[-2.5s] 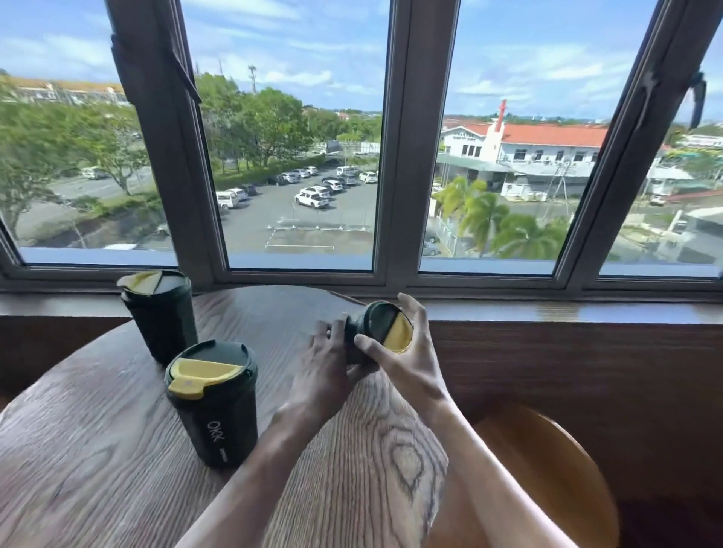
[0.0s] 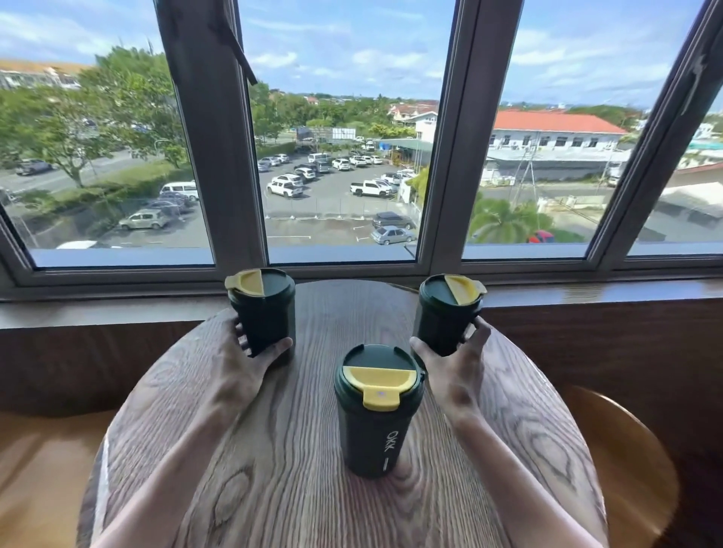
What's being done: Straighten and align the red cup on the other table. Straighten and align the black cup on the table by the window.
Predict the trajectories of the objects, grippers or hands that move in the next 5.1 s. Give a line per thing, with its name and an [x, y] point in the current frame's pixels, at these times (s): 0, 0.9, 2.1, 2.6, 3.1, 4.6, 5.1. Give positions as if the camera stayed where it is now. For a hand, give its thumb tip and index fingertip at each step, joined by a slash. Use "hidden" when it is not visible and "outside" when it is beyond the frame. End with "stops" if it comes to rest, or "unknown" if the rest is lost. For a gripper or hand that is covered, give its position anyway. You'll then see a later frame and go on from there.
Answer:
dark green tumbler with yellow lid flap: [446, 314] [377, 290] stops
dark green tumbler with yellow lid flap: [264, 312] [314, 298] stops
dark green tumbler with yellow lid flap: [377, 410] [377, 410] [377, 410] [368, 392] [352, 332] [342, 327] [342, 327]
left hand: [293, 342]/[256, 318] [334, 331]/[302, 300] [339, 442]/[337, 384] [362, 446]/[354, 385] [349, 370]/[337, 326] [294, 396]/[280, 354] outside
right hand: [413, 341]/[465, 319] [349, 322]/[391, 299] [391, 398]/[396, 354] [372, 449]/[379, 388] [354, 364]/[366, 318] [329, 420]/[336, 417] outside

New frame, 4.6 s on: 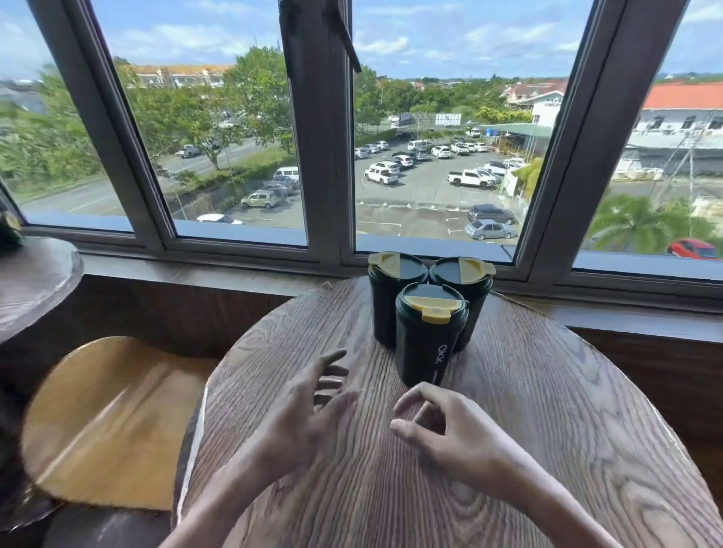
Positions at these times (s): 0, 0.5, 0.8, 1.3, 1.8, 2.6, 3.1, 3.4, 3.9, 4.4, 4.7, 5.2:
dark green tumbler with yellow lid flap: [7, 230] [7, 230] [7, 230] [7, 230] [7, 230] outside outside outside stops
dark green tumbler with yellow lid flap: hidden outside outside outside outside outside outside outside outside outside [3, 236] outside
left hand: [358, 392]/[351, 346] [76, 479]/[93, 441] outside outside outside outside outside outside outside outside outside outside
right hand: [390, 423]/[397, 422] [116, 479]/[120, 441] outside outside outside outside outside outside outside outside outside/[2, 217] outside

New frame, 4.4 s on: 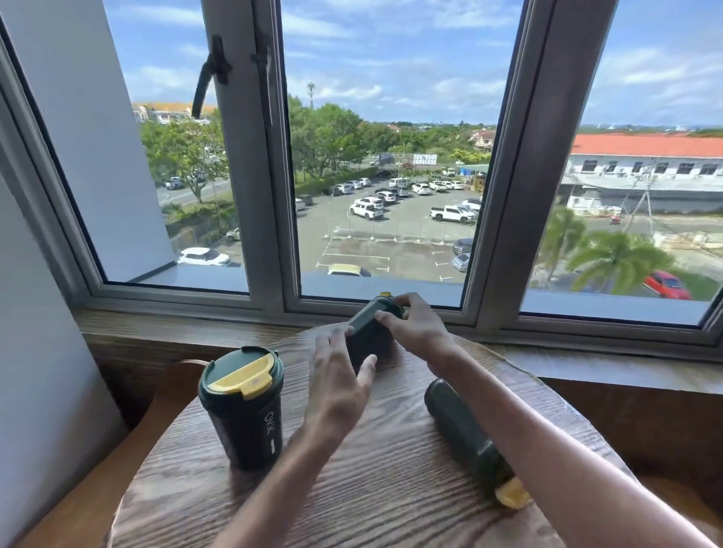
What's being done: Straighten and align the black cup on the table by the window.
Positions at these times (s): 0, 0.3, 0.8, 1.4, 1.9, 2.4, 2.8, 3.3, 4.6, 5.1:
dark green tumbler with yellow lid flap: [372, 329] [374, 321] [368, 321] [361, 348] [362, 348] [362, 348] [362, 348] [362, 348] [373, 356] [381, 369]
dark green tumbler with yellow lid flap: [472, 437] [472, 437] [472, 437] [472, 437] [472, 437] [514, 409] [492, 372] stops
left hand: [377, 355]/[356, 324] [377, 336]/[346, 316] [385, 351]/[344, 323] [383, 402]/[347, 358] [459, 440]/[491, 375] [507, 448]/[512, 375] [502, 400]/[485, 361] [440, 397]/[429, 364] unknown
right hand: [379, 310]/[391, 300] [383, 309]/[400, 299] [372, 297]/[379, 288] [382, 343]/[382, 311] [489, 467]/[510, 397] [504, 427]/[545, 373] [479, 349]/[521, 318] [473, 392]/[493, 364] [388, 364]/[401, 329] unknown

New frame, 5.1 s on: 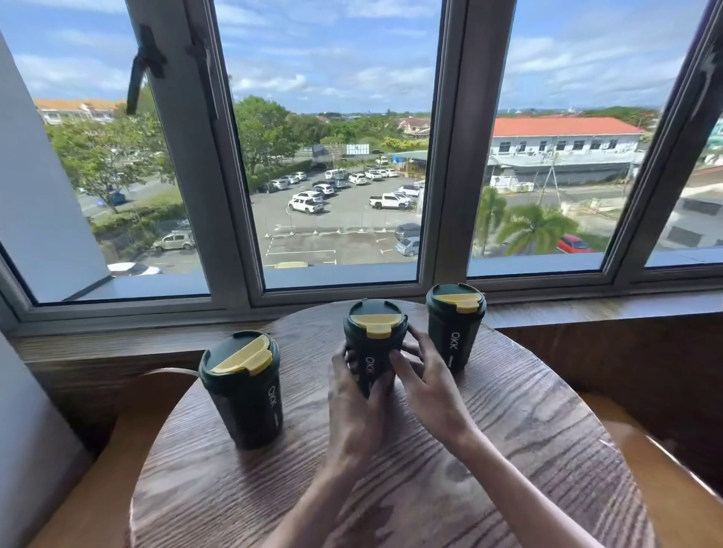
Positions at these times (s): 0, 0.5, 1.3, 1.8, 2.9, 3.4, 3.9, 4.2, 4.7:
dark green tumbler with yellow lid flap: [244, 389] [244, 389] [258, 381] hidden [262, 373] stops
dark green tumbler with yellow lid flap: [362, 337] [374, 348] [374, 348] [374, 348] [374, 348] [374, 348] [374, 348] [374, 348] [379, 374]

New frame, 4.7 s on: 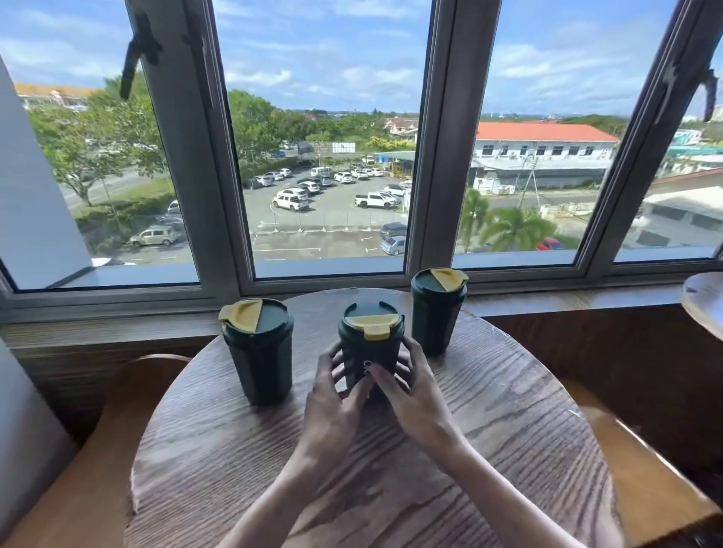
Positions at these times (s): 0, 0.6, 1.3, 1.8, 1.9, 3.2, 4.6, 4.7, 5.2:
dark green tumbler with yellow lid flap: [259, 350] [259, 350] [259, 350] [263, 346] [264, 344] [319, 324] stops
dark green tumbler with yellow lid flap: [371, 350] [388, 385] stops
left hand: [374, 374]/[354, 340] [394, 416]/[367, 371] [256, 393]/[218, 365] [265, 390]/[252, 347] [270, 385]/[257, 343] [465, 517]/[454, 462] [448, 360]/[402, 331] [467, 388]/[422, 348] [335, 491]/[331, 467]
right hand: [373, 370]/[386, 334] [395, 413]/[405, 363] [391, 453]/[387, 466] [240, 367]/[278, 324] [245, 363]/[282, 324] [465, 437]/[450, 418] [422, 339]/[442, 303] [428, 344]/[450, 308] [427, 368]/[455, 324]

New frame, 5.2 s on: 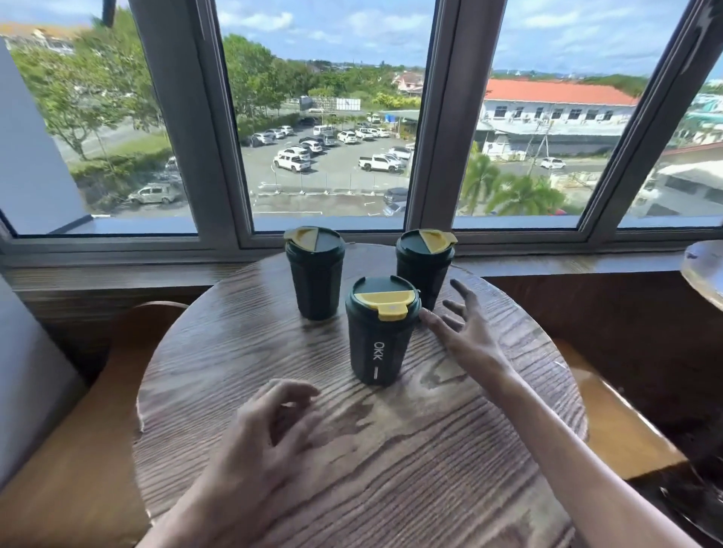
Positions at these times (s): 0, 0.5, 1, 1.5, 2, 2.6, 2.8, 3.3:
dark green tumbler with yellow lid flap: [315, 272] [315, 272] [332, 254] stops
dark green tumbler with yellow lid flap: [381, 330] [381, 330] [381, 330] [381, 330] [381, 330] [374, 320] [366, 291] [364, 282]
dark green tumbler with yellow lid flap: [424, 269] [424, 268] [399, 252] [385, 247] [387, 239] stops
left hand: [326, 418]/[323, 399] [341, 307]/[299, 262] [350, 280]/[322, 251] [348, 280]/[320, 253] [347, 290]/[321, 261] [376, 357]/[348, 313] [357, 323]/[347, 283] [356, 307]/[347, 270]
right hand: [419, 315]/[450, 276] [407, 304]/[440, 259] [383, 284]/[408, 245] [370, 282]/[396, 247] [367, 292]/[402, 243] [380, 365]/[388, 313] [369, 330]/[380, 288] [365, 311]/[376, 274]

